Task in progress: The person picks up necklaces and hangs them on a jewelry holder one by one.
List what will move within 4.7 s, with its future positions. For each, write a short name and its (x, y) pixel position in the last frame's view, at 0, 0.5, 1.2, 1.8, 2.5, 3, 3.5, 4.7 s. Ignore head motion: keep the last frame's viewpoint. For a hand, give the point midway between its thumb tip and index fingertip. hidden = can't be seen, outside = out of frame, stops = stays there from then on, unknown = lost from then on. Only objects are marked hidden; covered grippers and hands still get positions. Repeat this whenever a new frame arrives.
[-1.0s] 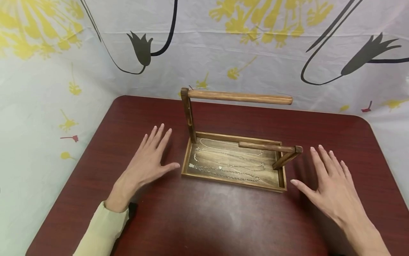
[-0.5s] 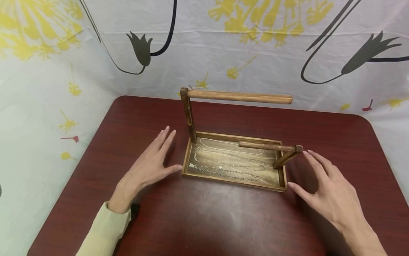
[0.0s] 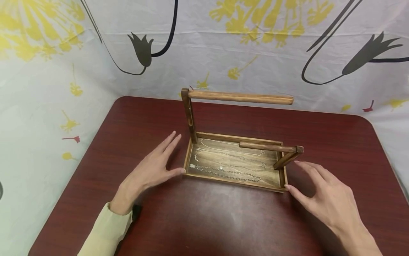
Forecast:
left hand: (187, 154) (193, 159) stops
right hand: (296, 175) (284, 175) (272, 173) (263, 168) (257, 165) (253, 162) (249, 159) (246, 158)

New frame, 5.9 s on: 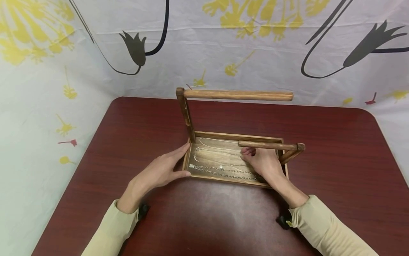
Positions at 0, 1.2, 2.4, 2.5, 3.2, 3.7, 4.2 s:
thin chain necklace with small pendant: (228, 152) (227, 152) (228, 151) (228, 151) (229, 153) (231, 156) (233, 160)

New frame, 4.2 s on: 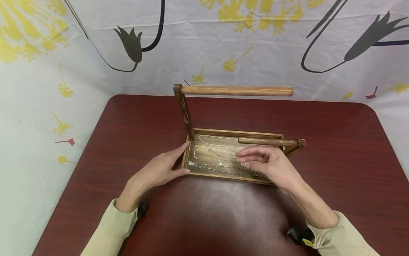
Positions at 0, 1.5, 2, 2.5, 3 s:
thin chain necklace with small pendant: (233, 158) (240, 163) (246, 161) (249, 154) (260, 153)
right hand: (245, 160) (249, 160) (253, 155) (261, 147) (268, 144)

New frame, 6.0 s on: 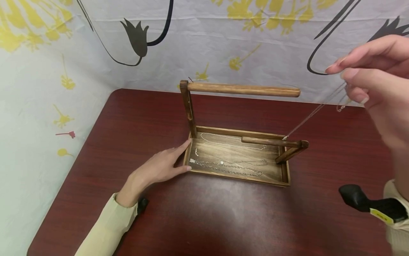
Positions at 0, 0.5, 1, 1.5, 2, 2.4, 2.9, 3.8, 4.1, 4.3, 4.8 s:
thin chain necklace with small pendant: hidden hidden (311, 101) (303, 100) (300, 98) (298, 98) (295, 100) (286, 98) (275, 101) (265, 101) (256, 107)

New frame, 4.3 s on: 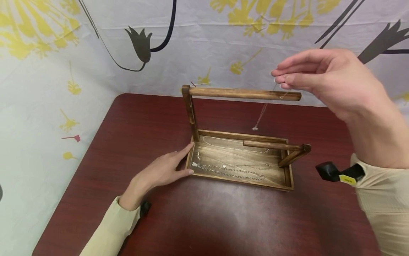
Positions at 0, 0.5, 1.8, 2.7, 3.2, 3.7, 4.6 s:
thin chain necklace with small pendant: (266, 105) (257, 110) (214, 112) (207, 114) stops
right hand: (285, 73) (265, 76) (219, 82) (211, 89) (211, 96) (217, 100) (240, 108)

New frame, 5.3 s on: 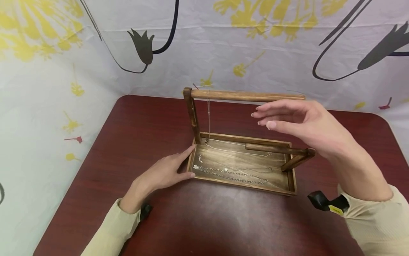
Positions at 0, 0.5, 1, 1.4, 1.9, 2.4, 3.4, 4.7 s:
right hand: (266, 117) (276, 123) (283, 139) (288, 147) (290, 156) (283, 164) (274, 168) (258, 167)

